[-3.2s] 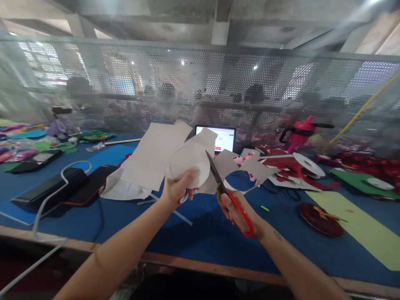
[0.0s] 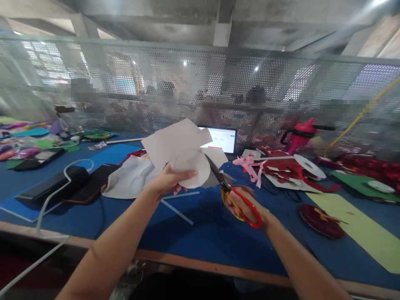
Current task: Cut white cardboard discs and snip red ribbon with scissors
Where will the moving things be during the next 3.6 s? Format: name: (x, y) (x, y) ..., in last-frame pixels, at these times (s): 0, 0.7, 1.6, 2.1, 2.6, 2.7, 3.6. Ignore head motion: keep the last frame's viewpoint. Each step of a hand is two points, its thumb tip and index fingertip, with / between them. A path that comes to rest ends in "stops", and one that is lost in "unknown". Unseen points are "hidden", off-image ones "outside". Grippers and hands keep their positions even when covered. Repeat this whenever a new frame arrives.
white cardboard sheet with red backing: (177, 145) (178, 144) (185, 148) (184, 146) (185, 147) (185, 147) (192, 151)
white cardboard disc: (191, 168) (192, 172) (191, 174) (189, 175) (188, 175) (188, 175) (193, 181)
left hand: (197, 173)/(193, 172) (196, 176)/(191, 184) (194, 179)/(189, 184) (191, 180)/(187, 184) (189, 180)/(185, 183) (190, 180)/(186, 183) (194, 187)/(186, 191)
right hand: (226, 195)/(236, 215) (225, 193)/(236, 203) (233, 199)/(234, 215) (230, 196)/(238, 212) (230, 196)/(234, 209) (231, 197)/(235, 213) (231, 199)/(228, 210)

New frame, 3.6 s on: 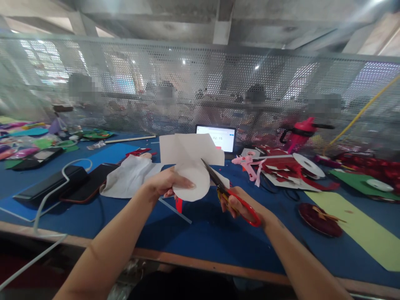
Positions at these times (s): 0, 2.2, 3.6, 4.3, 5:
scissors with red and yellow handles: (226, 193) (234, 190) (253, 175) (231, 186) (220, 190)
white cardboard sheet with red backing: (190, 150) (185, 149) (222, 149) (200, 146) (208, 147)
white cardboard disc: (191, 180) (185, 173) (214, 176) (186, 161) (191, 165)
left hand: (192, 186)/(184, 190) (186, 178)/(183, 180) (227, 191)/(225, 188) (196, 163)/(196, 170) (200, 167)/(204, 182)
right hand: (229, 198)/(226, 209) (238, 192)/(233, 204) (229, 175)/(236, 179) (229, 182)/(223, 199) (218, 186)/(211, 206)

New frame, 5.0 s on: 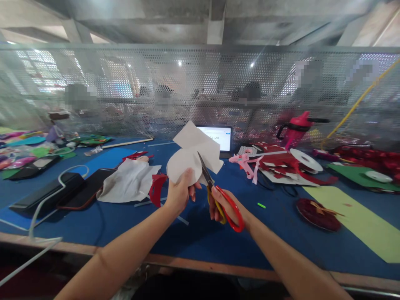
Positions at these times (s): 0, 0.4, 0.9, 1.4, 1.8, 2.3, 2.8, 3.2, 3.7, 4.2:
white cardboard sheet with red backing: (200, 148) (203, 148) (203, 147) (205, 146) (205, 145) (207, 145) (206, 145) (207, 146) (215, 150) (215, 150)
left hand: (193, 168)/(198, 183) (195, 169)/(197, 184) (195, 170)/(198, 186) (196, 169)/(197, 184) (195, 169)/(196, 185) (195, 169)/(196, 184) (195, 169)/(195, 186) (193, 168)/(194, 182) (197, 172)/(196, 190) (197, 171)/(194, 192)
right hand: (212, 186)/(207, 206) (216, 186)/(208, 210) (215, 187)/(209, 211) (217, 188)/(219, 212) (215, 189)/(220, 211) (219, 187)/(221, 210) (216, 190)/(223, 211) (221, 190)/(218, 208) (221, 190)/(221, 210) (222, 189)/(226, 212)

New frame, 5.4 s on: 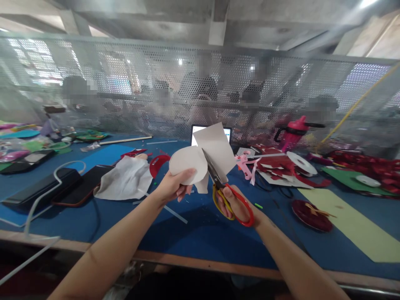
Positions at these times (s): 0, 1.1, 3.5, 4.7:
white cardboard sheet with red backing: (215, 150) (215, 152) (218, 166) (222, 165)
left hand: (195, 170)/(190, 188) (192, 169)/(184, 187) (194, 175)/(187, 188) (195, 178)/(185, 192)
right hand: (223, 189)/(221, 207) (231, 190)/(222, 206) (238, 183)/(226, 203) (236, 192)/(221, 207)

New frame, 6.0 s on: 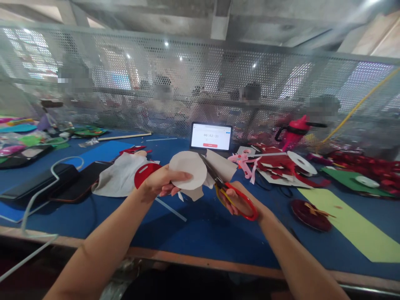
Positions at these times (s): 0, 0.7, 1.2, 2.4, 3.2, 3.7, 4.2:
white cardboard sheet with red backing: (219, 167) (220, 175) (221, 175) (219, 176) (215, 175) (186, 169) (159, 171)
white cardboard disc: (188, 170) (192, 177) (192, 177) (190, 178) (193, 176) (176, 154) (182, 163)
left hand: (191, 177)/(184, 188) (194, 182)/(191, 192) (194, 182)/(190, 193) (192, 183)/(188, 194) (194, 180)/(187, 193) (182, 156)/(182, 159) (185, 164)/(181, 171)
right hand: (225, 190)/(229, 204) (234, 197)/(226, 203) (236, 200)/(227, 204) (231, 195)/(236, 206) (235, 184)/(221, 197) unknown

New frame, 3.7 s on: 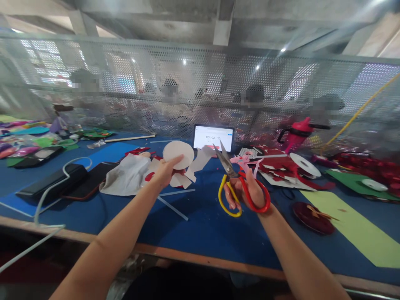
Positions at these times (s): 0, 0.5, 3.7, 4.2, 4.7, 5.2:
scissors with red and yellow handles: hidden hidden (224, 186) (229, 178) (223, 181) (211, 165)
white cardboard sheet with red backing: (189, 169) (163, 171) hidden hidden hidden hidden
white cardboard disc: (179, 155) (184, 163) outside (180, 164) (164, 144) (200, 198)
left hand: (185, 157)/(185, 160) (187, 165)/(184, 171) outside/(128, 298) (181, 163)/(174, 169) (163, 146)/(164, 147) (199, 191)/(200, 189)

